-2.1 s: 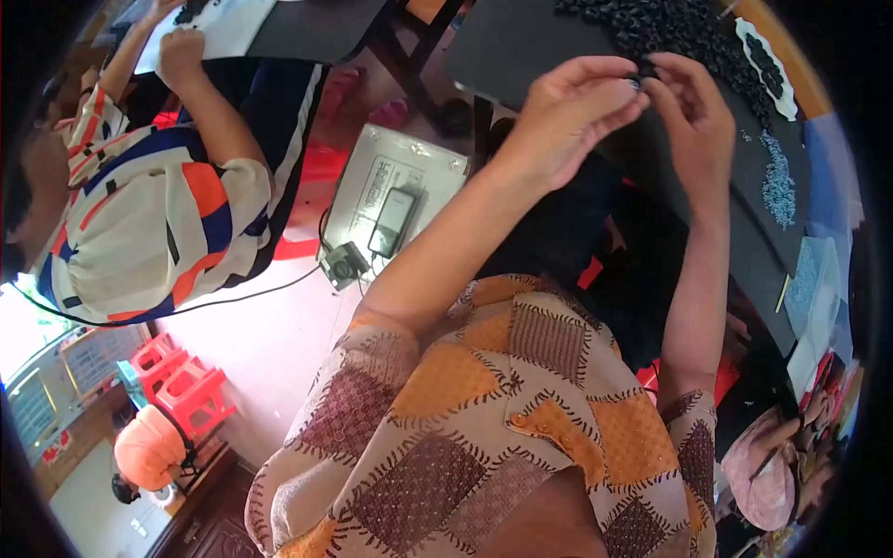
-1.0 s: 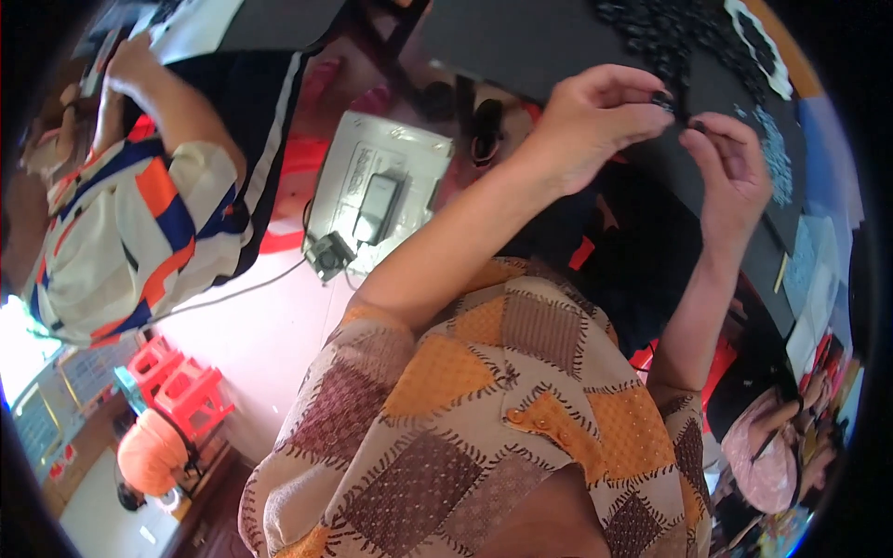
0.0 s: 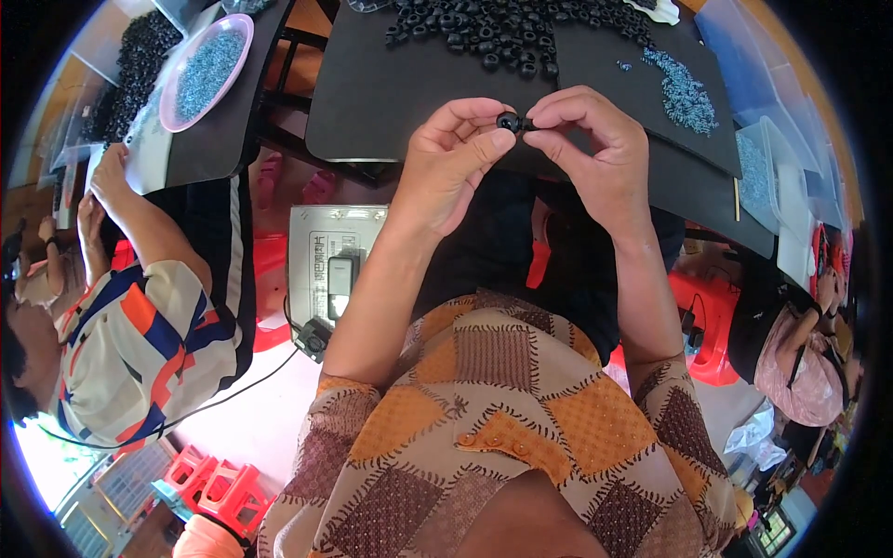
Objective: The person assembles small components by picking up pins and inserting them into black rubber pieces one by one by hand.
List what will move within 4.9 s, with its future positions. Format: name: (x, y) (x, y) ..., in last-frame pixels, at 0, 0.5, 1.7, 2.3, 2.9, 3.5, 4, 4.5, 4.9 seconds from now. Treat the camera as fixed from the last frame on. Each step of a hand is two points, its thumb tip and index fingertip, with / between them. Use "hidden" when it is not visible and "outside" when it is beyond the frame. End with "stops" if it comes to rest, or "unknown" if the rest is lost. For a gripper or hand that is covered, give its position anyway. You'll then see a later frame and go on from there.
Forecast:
black rounded rubber piece: (508, 123) (502, 126) (512, 129) (517, 123) (526, 122) (532, 122) stops
left hand: (501, 139)/(494, 108) (502, 144)/(497, 111) (504, 133)/(513, 116) (514, 129)/(513, 103) (523, 134)/(523, 107) (525, 133)/(532, 98) (524, 131)/(529, 101) (523, 128)/(528, 98) (524, 125)/(526, 94)
right hand: (531, 137)/(538, 121) (521, 140)/(527, 130) (526, 133)/(524, 111) (532, 128)/(530, 123) (533, 126)/(536, 122) (539, 124)/(540, 124) (541, 123)/(541, 122) (543, 120)/(544, 120) (545, 115)/(544, 115)

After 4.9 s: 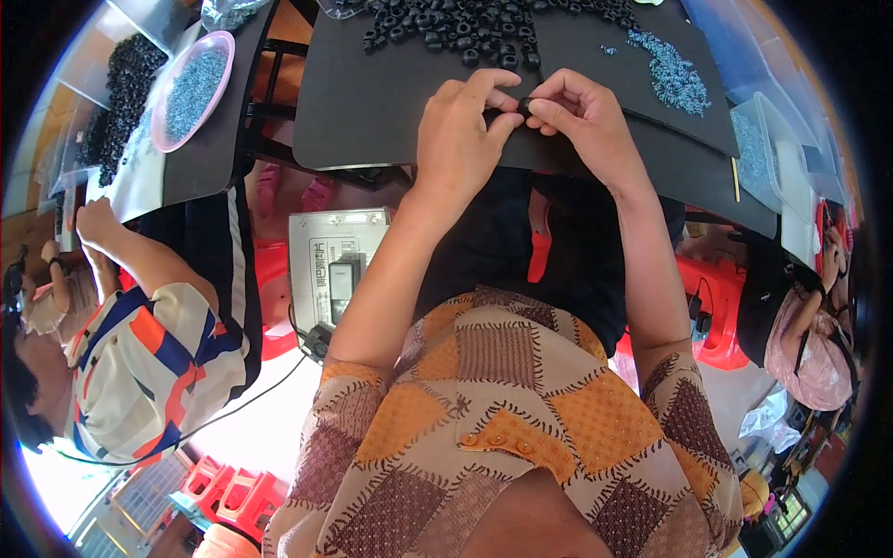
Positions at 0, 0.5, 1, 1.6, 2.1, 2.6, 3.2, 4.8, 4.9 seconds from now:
left hand: (512, 116)/(512, 85) (513, 123)/(508, 85) (515, 120)/(509, 85) (512, 119)/(511, 89) (514, 119)/(510, 96) (521, 115)/(514, 91) (507, 104)/(512, 101) (512, 119)/(508, 110) (512, 119)/(508, 110)
right hand: (533, 104)/(532, 105) (528, 117)/(530, 115) (531, 113)/(533, 111) (530, 112)/(529, 111) (528, 115)/(523, 104) (528, 125)/(513, 85) (525, 134)/(519, 95) (512, 135)/(528, 110) (512, 134)/(527, 109)

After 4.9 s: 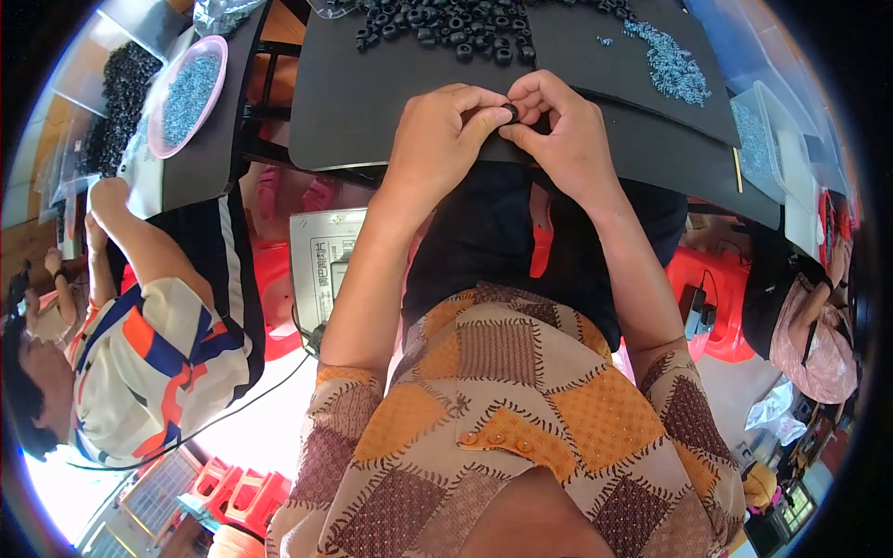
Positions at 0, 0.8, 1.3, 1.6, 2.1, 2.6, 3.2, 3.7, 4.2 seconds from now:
right hand: (503, 128)/(517, 102) (508, 130)/(520, 108) (516, 124)/(521, 107) (517, 113)/(517, 109) (509, 116)/(522, 119) (510, 112)/(526, 118) (516, 85)/(537, 132) (496, 57)/(518, 104) (491, 70)/(519, 113)

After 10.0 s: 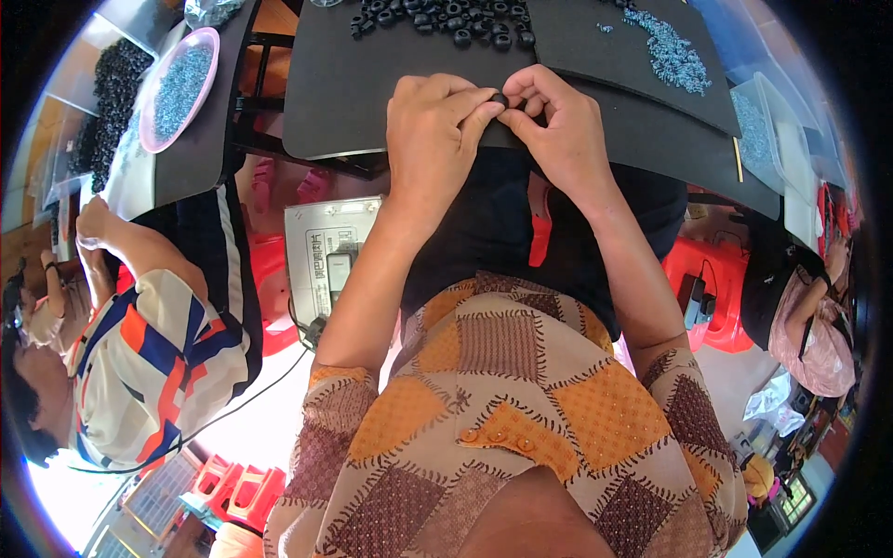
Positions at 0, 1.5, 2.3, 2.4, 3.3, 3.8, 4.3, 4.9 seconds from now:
black rounded rubber piece: (500, 100) (492, 108) (507, 117) (508, 118) (504, 110) (525, 110) hidden hidden
left hand: (491, 106)/(486, 93) (495, 120)/(487, 102) (503, 130)/(502, 114) (504, 129)/(503, 112) (493, 108)/(498, 106) (492, 100)/(512, 116) (457, 73)/(461, 64) (475, 85)/(479, 72)
right hand: (504, 113)/(510, 91) (501, 108)/(505, 103) (513, 62)/(524, 107) (537, 49)/(549, 99) (498, 133)/(488, 88) (513, 133)/(514, 104) (728, 46)/(731, 25) (624, 29)/(625, 22)

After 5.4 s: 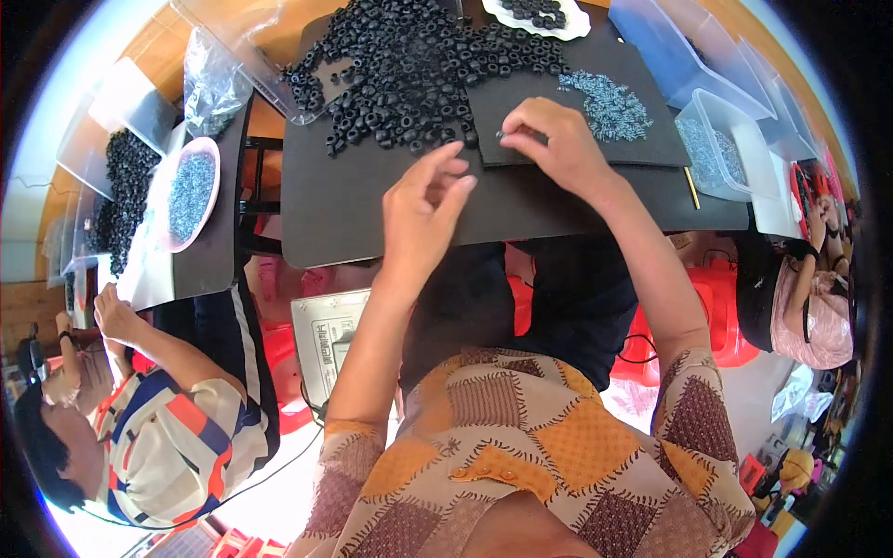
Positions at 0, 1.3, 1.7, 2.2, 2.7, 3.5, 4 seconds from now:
small bluish metal spring pin: (500, 135) (468, 168) (464, 163) (465, 163) (472, 168) (497, 166) (511, 166)
left hand: (462, 180)/(457, 155) (459, 173)/(457, 155) (459, 172)/(454, 153) (463, 171)/(454, 149) (466, 170)/(459, 149) (474, 191)/(465, 164) (472, 147)/(473, 127)
right hand: (509, 141)/(515, 131) (478, 177)/(476, 166) (473, 168)/(475, 161) (475, 170)/(473, 173) (477, 178)/(473, 160) (488, 193)/(481, 180) (520, 173)/(519, 165)

